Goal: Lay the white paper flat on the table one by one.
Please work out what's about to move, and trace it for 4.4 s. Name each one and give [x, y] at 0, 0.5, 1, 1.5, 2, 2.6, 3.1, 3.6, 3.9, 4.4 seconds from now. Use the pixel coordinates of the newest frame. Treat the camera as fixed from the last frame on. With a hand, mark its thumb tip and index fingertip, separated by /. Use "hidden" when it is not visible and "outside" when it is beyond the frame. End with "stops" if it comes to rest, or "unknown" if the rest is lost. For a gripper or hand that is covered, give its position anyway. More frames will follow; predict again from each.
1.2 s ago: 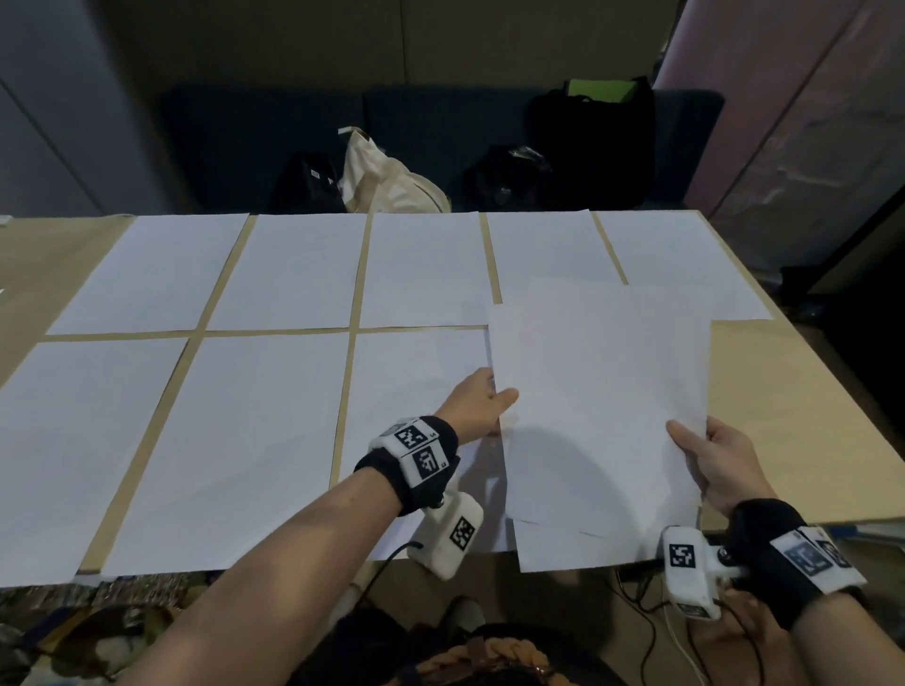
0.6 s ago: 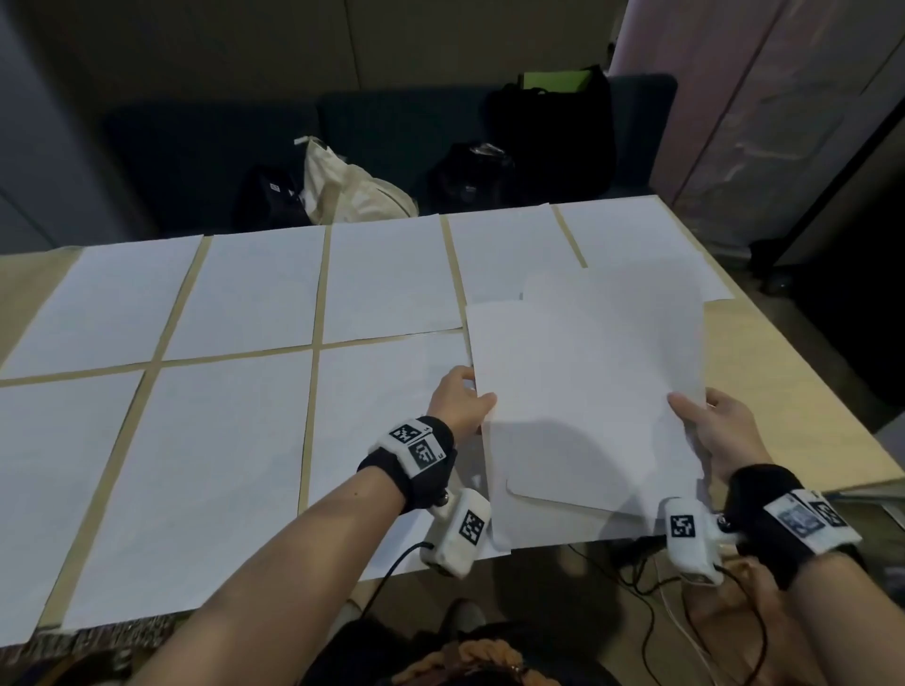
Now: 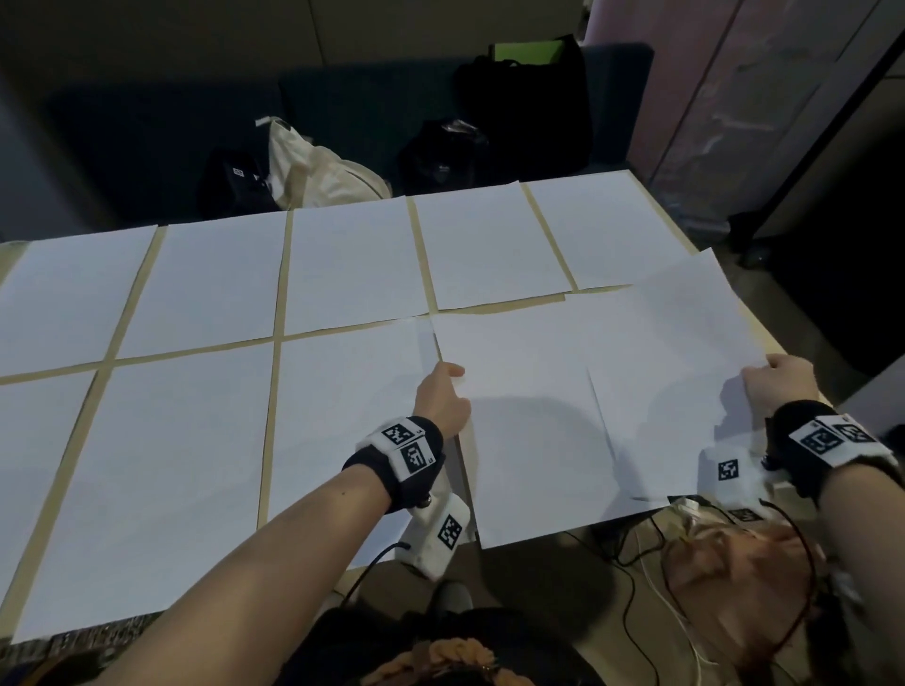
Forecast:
white paper sheet: [670, 375] [691, 391] [705, 387] [710, 379] [705, 379] [710, 379] [708, 379] stops
left hand: [459, 400]/[459, 369] [518, 453]/[525, 399] [522, 471]/[525, 407] stops
right hand: [756, 374]/[765, 373] [622, 405]/[633, 382] [632, 416]/[638, 386] [655, 412]/[646, 381] [653, 416]/[644, 383] stops

